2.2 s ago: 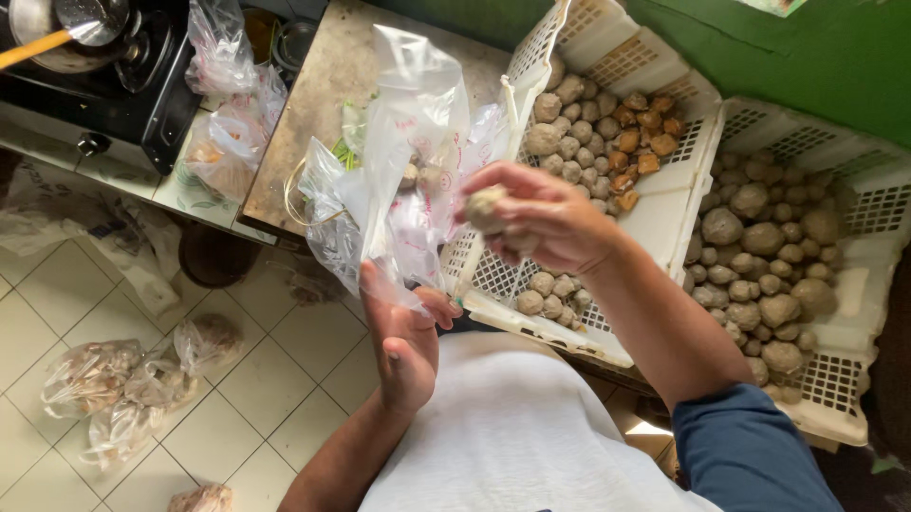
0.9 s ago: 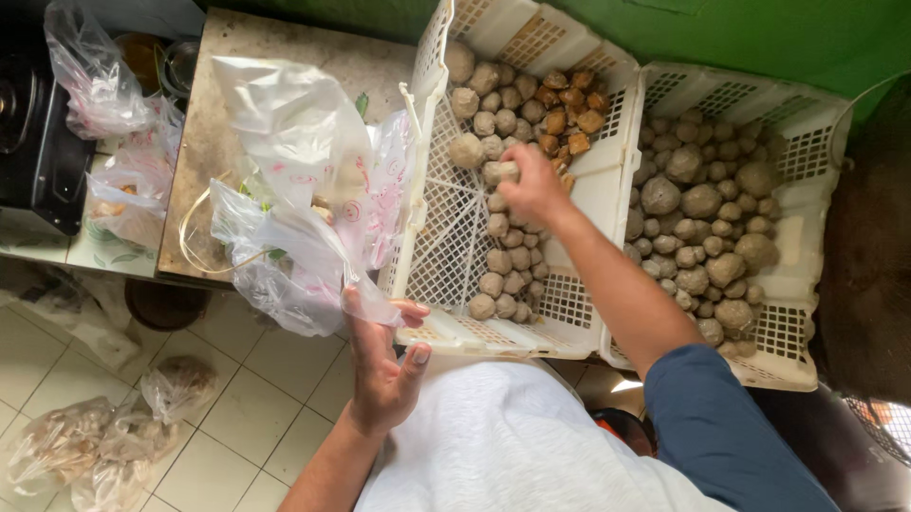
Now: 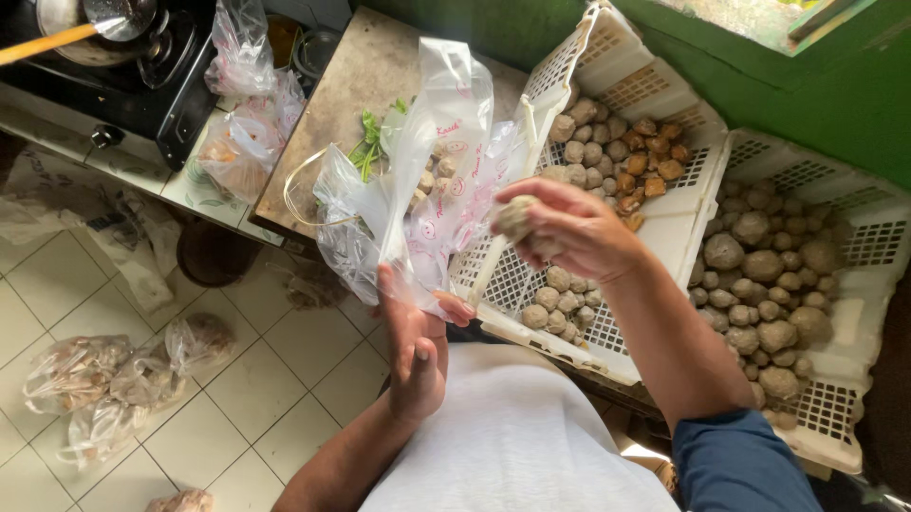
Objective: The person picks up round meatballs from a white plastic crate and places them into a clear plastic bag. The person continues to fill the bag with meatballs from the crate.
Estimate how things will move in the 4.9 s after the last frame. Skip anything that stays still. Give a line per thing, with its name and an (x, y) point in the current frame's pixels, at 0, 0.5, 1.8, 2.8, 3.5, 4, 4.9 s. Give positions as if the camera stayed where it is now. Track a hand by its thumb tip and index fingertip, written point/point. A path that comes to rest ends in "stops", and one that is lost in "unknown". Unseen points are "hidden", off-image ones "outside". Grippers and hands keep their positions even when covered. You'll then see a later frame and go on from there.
clear plastic bag with pink print: (438, 178) (438, 165) (452, 152) (436, 176) (474, 153) (477, 160) (464, 168)
handful of grey meatballs: (561, 128) (561, 128) (572, 164) (429, 193) hidden hidden hidden
handful of grey meatballs: hidden hidden hidden hidden (594, 149) (589, 166) (584, 192)
left hand: (421, 349)/(383, 260) (447, 341)/(416, 246) (485, 312)/(437, 231) (403, 363)/(382, 259) (496, 326)/(454, 238) (489, 322)/(444, 236) (451, 334)/(419, 242)
right hand: (538, 214)/(506, 205) (529, 198)/(516, 193) (575, 163)/(584, 144) (434, 196)/(426, 169) (577, 168)/(599, 137) (580, 165)/(580, 155) (593, 194)/(586, 172)

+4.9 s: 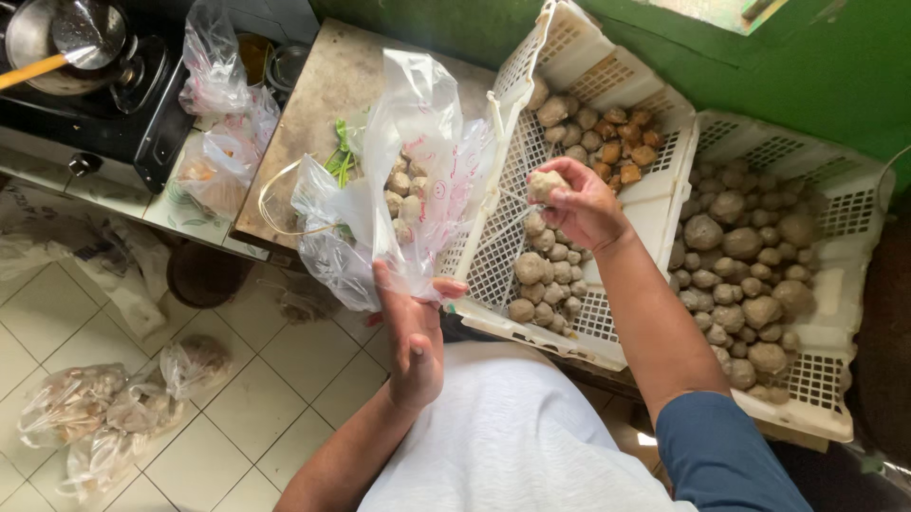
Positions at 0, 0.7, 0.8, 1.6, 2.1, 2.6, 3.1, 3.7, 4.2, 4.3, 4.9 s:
clear plastic bag with pink print: (416, 174) (410, 172) (419, 186) (382, 183) (385, 186) (379, 199) (387, 185) (401, 186) (403, 181) (402, 179) (401, 165)
handful of grey meatballs: (545, 188) (521, 228) (531, 233) (396, 197) hidden hidden hidden hidden hidden hidden hidden
pair of grey meatballs, one split: hidden hidden hidden hidden hidden (395, 199) (386, 225) (439, 273) (446, 274) (447, 274) (383, 208)
left hand: (413, 342)/(379, 251) (433, 328)/(419, 237) (425, 315)/(419, 231) (368, 354)/(354, 262) (373, 349)/(371, 254) (359, 360)/(354, 264) (362, 358)/(354, 264) (419, 289)/(356, 238) (437, 291)/(368, 235) (438, 291)/(373, 236) (392, 324)/(346, 251)
right hand: (553, 190)/(546, 168) (495, 229)/(507, 211) (509, 228)/(512, 219) (424, 225)/(418, 220) (420, 257)/(425, 242) (396, 215)/(383, 189) (398, 231)/(374, 208) (428, 298)/(429, 250) (446, 298)/(432, 259) (443, 299)/(430, 255) (381, 178)/(383, 161)

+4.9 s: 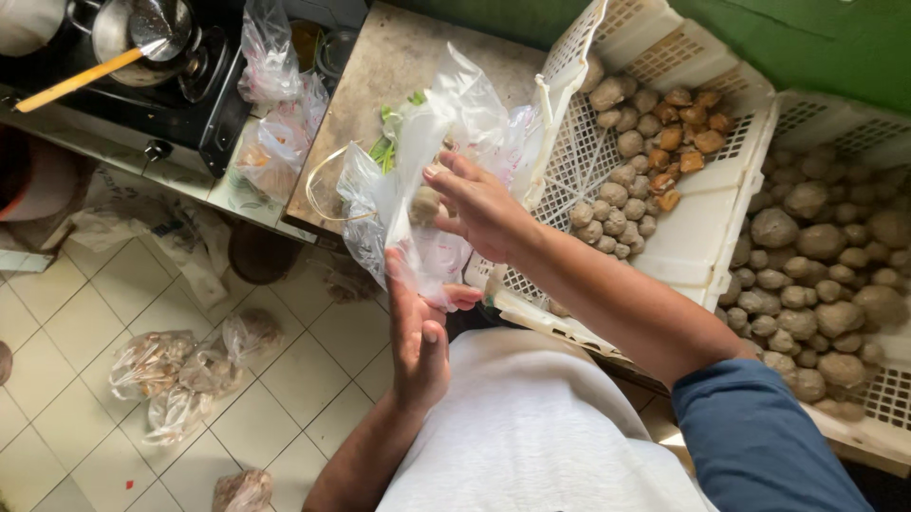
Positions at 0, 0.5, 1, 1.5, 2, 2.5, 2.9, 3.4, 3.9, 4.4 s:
clear plastic bag with pink print: (448, 164) (479, 159) (478, 154) (476, 163) (457, 145) (481, 165) (479, 165) (478, 160) (478, 155) (475, 169)
handful of grey meatballs: hidden (580, 263) (580, 263) (579, 272) (507, 185) hidden hidden hidden hidden hidden
handful of grey meatballs: hidden hidden hidden hidden (559, 308) (559, 308) (559, 308) (550, 287) (564, 215) hidden
left hand: (432, 330)/(389, 248) (526, 305)/(469, 228) (508, 290)/(446, 220) (509, 298)/(454, 224) (453, 312)/(416, 229) (478, 314)/(434, 230) (477, 312)/(428, 229) (475, 308)/(428, 225) (465, 311)/(427, 225) (460, 321)/(423, 231)
right hand: (427, 173)/(429, 155) (644, 230)/(645, 224) (592, 294)/(587, 252) (560, 296)/(565, 275) (489, 191)/(457, 183) (604, 257)/(596, 252) (596, 298)/(587, 282) (543, 302)/(539, 273) (558, 210)/(540, 188) (543, 218)/(539, 209)

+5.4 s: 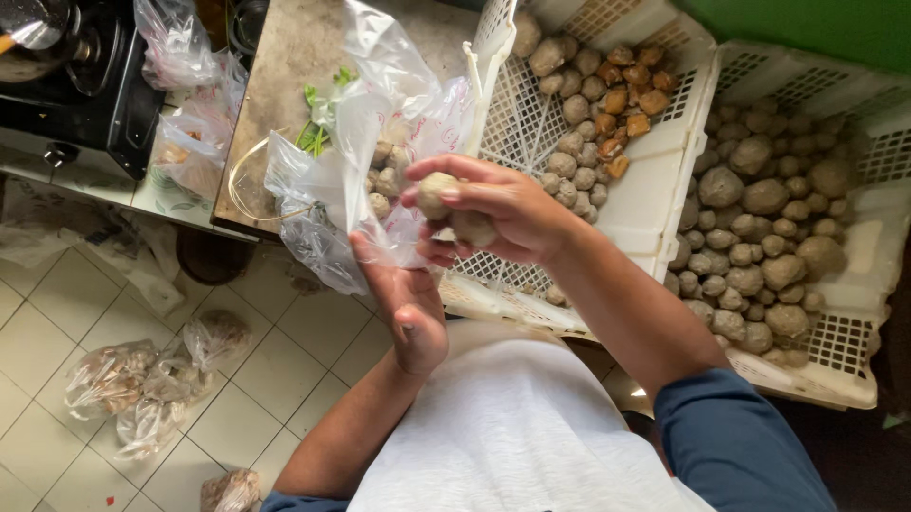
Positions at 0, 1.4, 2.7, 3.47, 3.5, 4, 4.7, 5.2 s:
clear plastic bag with pink print: (391, 142) (394, 141) (388, 137) (384, 135) (383, 132) (360, 147) (371, 141) (384, 156)
handful of grey meatballs: hidden hidden hidden (551, 79) (550, 79) (542, 105) (352, 149) hidden
left hand: (399, 320)/(351, 227) (384, 311)/(336, 224) (386, 301)/(347, 211) (396, 293)/(348, 212) (397, 293)/(348, 212) (379, 304)/(329, 220) (373, 319)/(326, 227) (375, 304)/(325, 220)
right hand: (452, 191)/(416, 174) (554, 182)/(537, 156) (529, 230)/(523, 208) (550, 102)/(565, 64) (551, 100)/(567, 60) (546, 122)/(551, 96) (348, 171)/(335, 132) (402, 129)/(391, 109)

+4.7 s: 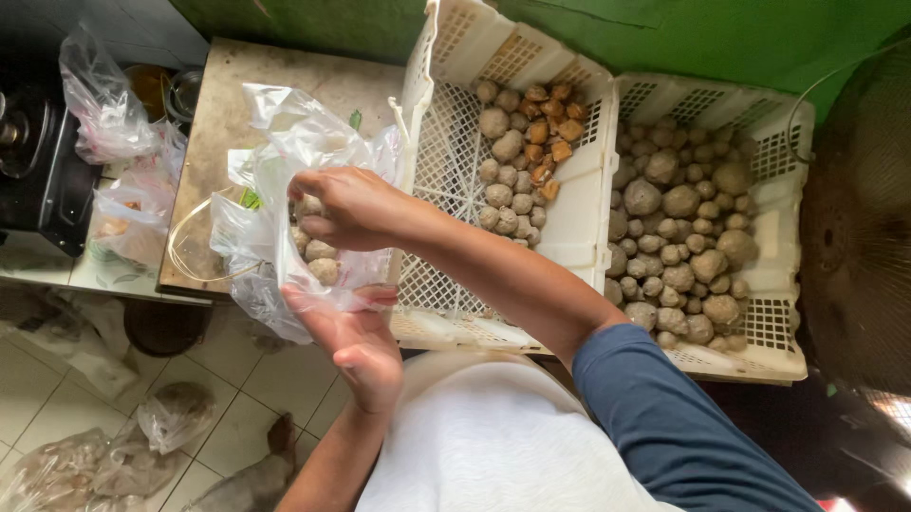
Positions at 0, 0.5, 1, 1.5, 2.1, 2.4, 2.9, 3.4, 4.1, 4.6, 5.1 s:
clear plastic bag with pink print: (325, 199) (338, 212) (334, 200) (336, 200) (325, 208) (318, 221) (321, 206) (332, 202) (333, 199) (330, 202) (311, 204)
pair of grey meatballs: (494, 124) (494, 124) (494, 124) (476, 128) (441, 168) (303, 276) hidden hidden hidden hidden hidden
left hand: (339, 364)/(288, 283) (340, 349)/(286, 276) (349, 342)/(288, 273) (353, 340)/(293, 272) (346, 346)/(297, 269) (341, 356)/(299, 274) (303, 362)/(267, 269) (317, 351)/(275, 266) (315, 344)/(275, 264) (316, 347)/(280, 265) (314, 353)/(279, 265)
right hand: (306, 228)/(291, 194) (354, 186)/(342, 169) (511, 118)/(515, 109) (475, 121)/(482, 110) (491, 120)/(439, 125) (375, 220)/(339, 215) (349, 103)/(353, 79) (523, 209)/(523, 197) (507, 224)/(496, 199) (512, 246)/(518, 225) (476, 236)/(463, 212)

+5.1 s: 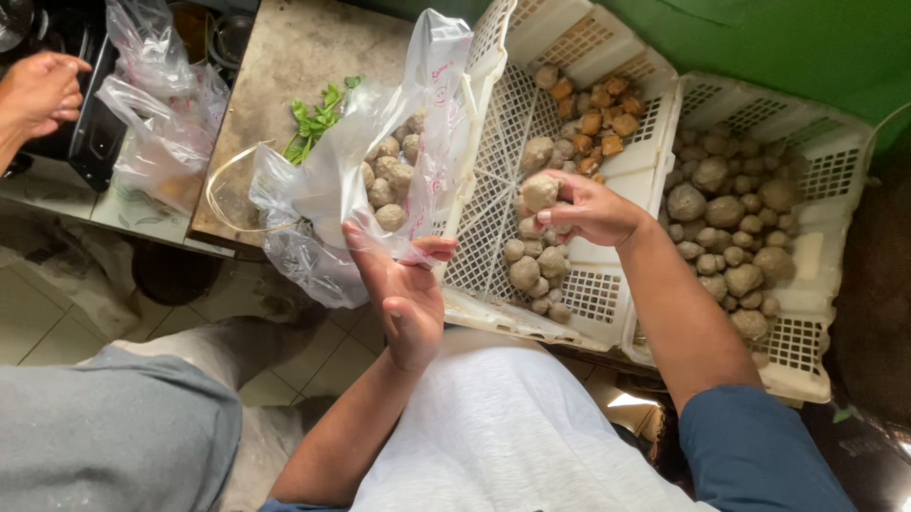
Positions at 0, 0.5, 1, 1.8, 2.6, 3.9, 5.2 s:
clear plastic bag with pink print: (396, 159) (385, 167) (394, 161) (377, 167) (406, 152) (400, 160) (405, 149)
round grey meatball: (539, 192) (380, 155) hidden hidden hidden hidden hidden
left hand: (387, 312)/(348, 218) (384, 311)/(355, 221) (383, 312)/(353, 221) (410, 302)/(374, 211) (400, 307)/(365, 211) (414, 305)/(381, 218) (406, 297)/(373, 210)
right hand: (540, 216)/(526, 190) (366, 166)/(363, 128) (583, 163)/(582, 152) (537, 191)/(557, 162) (601, 153)/(599, 139) (572, 180)/(566, 146) (594, 142)/(590, 133)

